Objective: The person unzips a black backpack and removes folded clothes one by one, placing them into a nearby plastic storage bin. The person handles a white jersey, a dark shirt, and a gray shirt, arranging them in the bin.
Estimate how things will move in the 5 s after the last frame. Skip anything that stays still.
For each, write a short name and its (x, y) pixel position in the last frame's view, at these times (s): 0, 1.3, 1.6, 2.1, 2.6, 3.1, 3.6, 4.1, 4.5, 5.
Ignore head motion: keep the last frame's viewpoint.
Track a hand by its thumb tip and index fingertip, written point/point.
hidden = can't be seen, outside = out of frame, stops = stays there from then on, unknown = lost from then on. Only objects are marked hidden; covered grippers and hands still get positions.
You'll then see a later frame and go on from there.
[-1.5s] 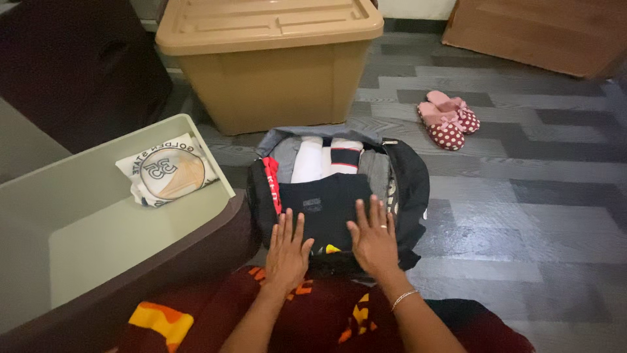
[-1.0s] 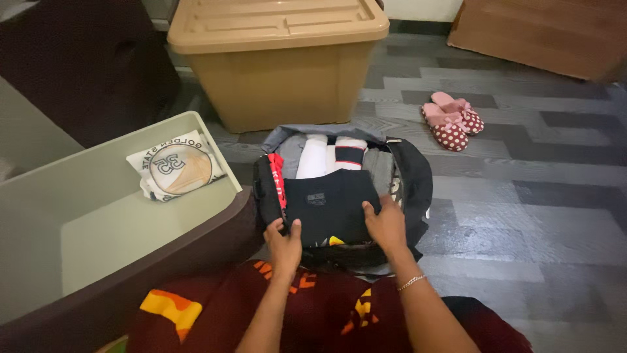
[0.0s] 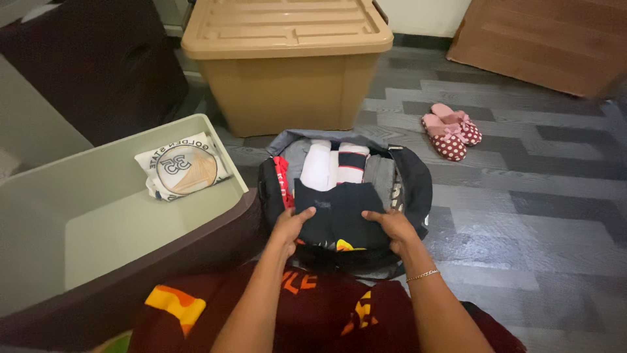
dark folded T-shirt: (340, 216) (179, 133) (149, 144) (138, 166) (156, 174) (165, 167) stops
left hand: (314, 209)/(309, 207) (139, 143)/(132, 129) (110, 151)/(109, 140) (112, 174)/(110, 166) (136, 183)/(130, 177) (147, 174)/(141, 166) (135, 163)/(137, 165) (130, 169)/(129, 176) (171, 194)/(159, 153) (169, 189)/(163, 177)
right hand: (365, 214)/(374, 214) (217, 133)/(216, 121) (181, 143)/(182, 131) (172, 164)/(180, 152) (185, 168)/(193, 163) (192, 157)/(202, 144) (181, 164)/(179, 148) (192, 174)/(178, 152) (189, 176)/(166, 152) (185, 181)/(189, 177)

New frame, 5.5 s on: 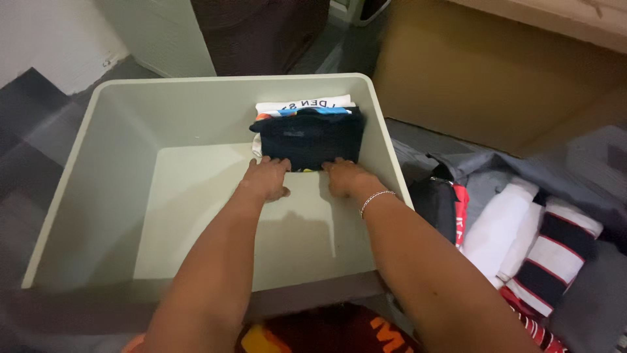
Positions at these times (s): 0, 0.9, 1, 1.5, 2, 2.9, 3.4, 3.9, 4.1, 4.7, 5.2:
left hand: (287, 195)/(286, 170) (277, 148)/(297, 112) (276, 149)/(296, 112) (274, 147)/(296, 109) (278, 152)/(291, 107) (276, 144)/(292, 106) (276, 146)/(289, 112) (311, 174)/(301, 147) (326, 185)/(314, 162) (387, 228)/(381, 201) (471, 270)/(461, 246)
right hand: (337, 186)/(326, 164) (325, 160)/(320, 110) (324, 166)/(319, 111) (332, 153)/(321, 108) (313, 146)/(320, 133) (320, 156)/(315, 124) (314, 160)/(314, 124) (331, 177)/(336, 154) (340, 187)/(346, 162) (409, 234)/(406, 215) (501, 286)/(496, 264)

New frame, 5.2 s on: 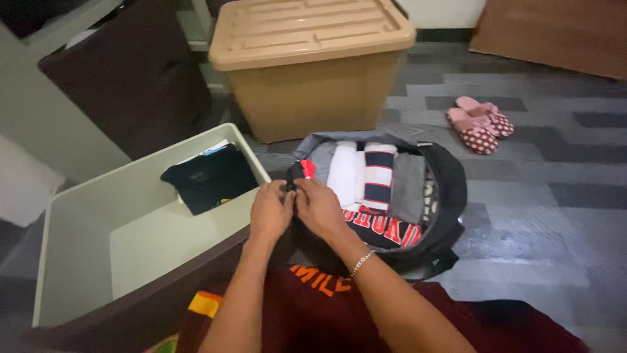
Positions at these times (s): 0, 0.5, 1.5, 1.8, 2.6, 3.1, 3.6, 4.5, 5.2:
gray FUBU T-shirt: (408, 187) (408, 187) (410, 187) (413, 184) (399, 190) (386, 194) (376, 192) (357, 191) (329, 210)
left hand: (293, 193)/(284, 184) (348, 217)/(335, 200) (378, 221)/(368, 204) (409, 202)/(383, 187) (397, 186)/(392, 188) (368, 197)/(373, 192) (332, 191)/(359, 187) (324, 199)/(346, 191) (313, 206)/(334, 200)
right hand: (300, 191)/(297, 182) (376, 208)/(377, 197) (407, 201)/(427, 194) (409, 203)/(429, 195) (426, 212)/(430, 202) (405, 204)/(403, 203) (356, 220)/(372, 204) (332, 204)/(346, 182) (316, 201)/(318, 202)

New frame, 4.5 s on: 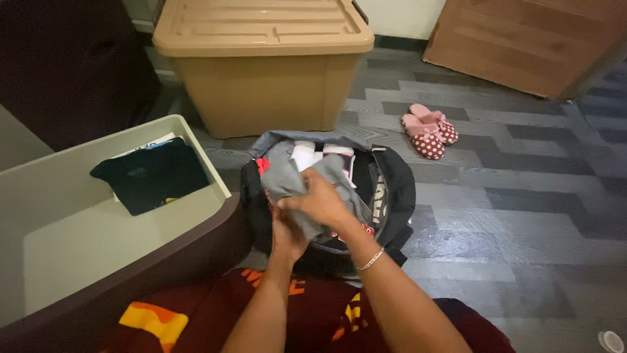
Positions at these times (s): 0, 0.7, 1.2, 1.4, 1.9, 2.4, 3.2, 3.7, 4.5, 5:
gray FUBU T-shirt: (312, 191) (282, 210) (300, 205) (301, 208) (298, 209) (306, 198) (324, 193) (318, 203) (322, 194) (318, 194)
left hand: (276, 200)/(300, 191) (266, 206)/(289, 199) (264, 209)/(290, 202) (264, 209)/(288, 201) (257, 210)/(287, 200) (257, 203)/(299, 193) (294, 183)/(305, 183) (307, 195)/(303, 199) (322, 186)/(311, 160) (310, 216)/(307, 187)
right hand: (283, 206)/(299, 182) (264, 203)/(269, 203) (300, 178)/(301, 176) (307, 180)/(311, 174) (307, 184)/(317, 169) (275, 225)/(304, 191) (362, 174)/(340, 178) (347, 197)/(341, 198) (336, 223)/(329, 238) (306, 206)/(309, 186)

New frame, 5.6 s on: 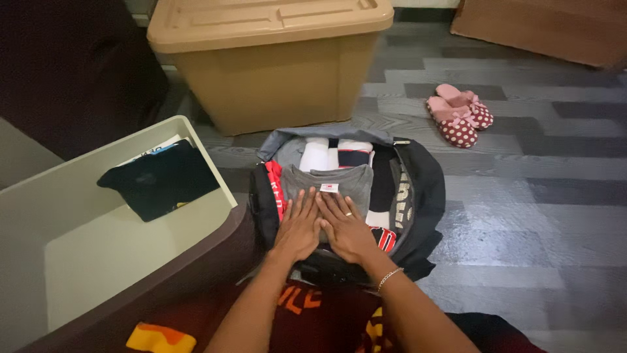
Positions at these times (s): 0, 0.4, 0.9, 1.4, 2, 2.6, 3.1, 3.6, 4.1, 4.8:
left hand: (318, 219)/(316, 194) (318, 219)/(312, 194) (315, 229)/(302, 207) (305, 236)/(313, 236) (312, 226)/(323, 238) (318, 237)/(328, 247) (325, 213)/(322, 200) (337, 213)/(318, 185) (309, 206)/(290, 204) (300, 183)/(292, 197)
right hand: (322, 221)/(320, 196) (332, 224)/(330, 200) (339, 223)/(342, 200) (345, 192)/(350, 177) (303, 172)/(324, 168) (310, 163)/(325, 176) (340, 212)/(341, 194) (342, 209)/(352, 186) (369, 201)/(371, 199) (369, 202)/(366, 211)

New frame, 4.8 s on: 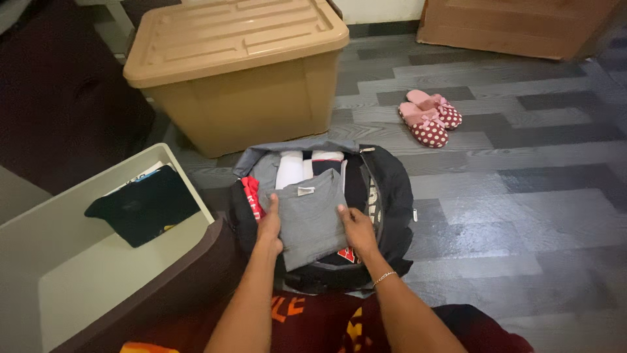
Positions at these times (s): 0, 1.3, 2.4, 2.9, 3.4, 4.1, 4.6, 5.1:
gray FUBU T-shirt: (310, 218) (295, 208) (95, 186) (97, 207) (126, 211) (131, 214) (121, 215) (140, 216)
left hand: (274, 196)/(271, 211) (269, 206)/(265, 195) (49, 198)/(48, 184) (62, 219)/(63, 213) (94, 220)/(91, 216) (96, 217)/(96, 218) (73, 214)/(48, 215) (152, 249)/(148, 244)
right hand: (340, 206)/(340, 216) (326, 205)/(323, 199) (145, 179)/(142, 169) (137, 193)/(140, 187) (160, 196)/(166, 190) (155, 209)/(170, 207) (151, 206)/(146, 189) (167, 231)/(171, 230)

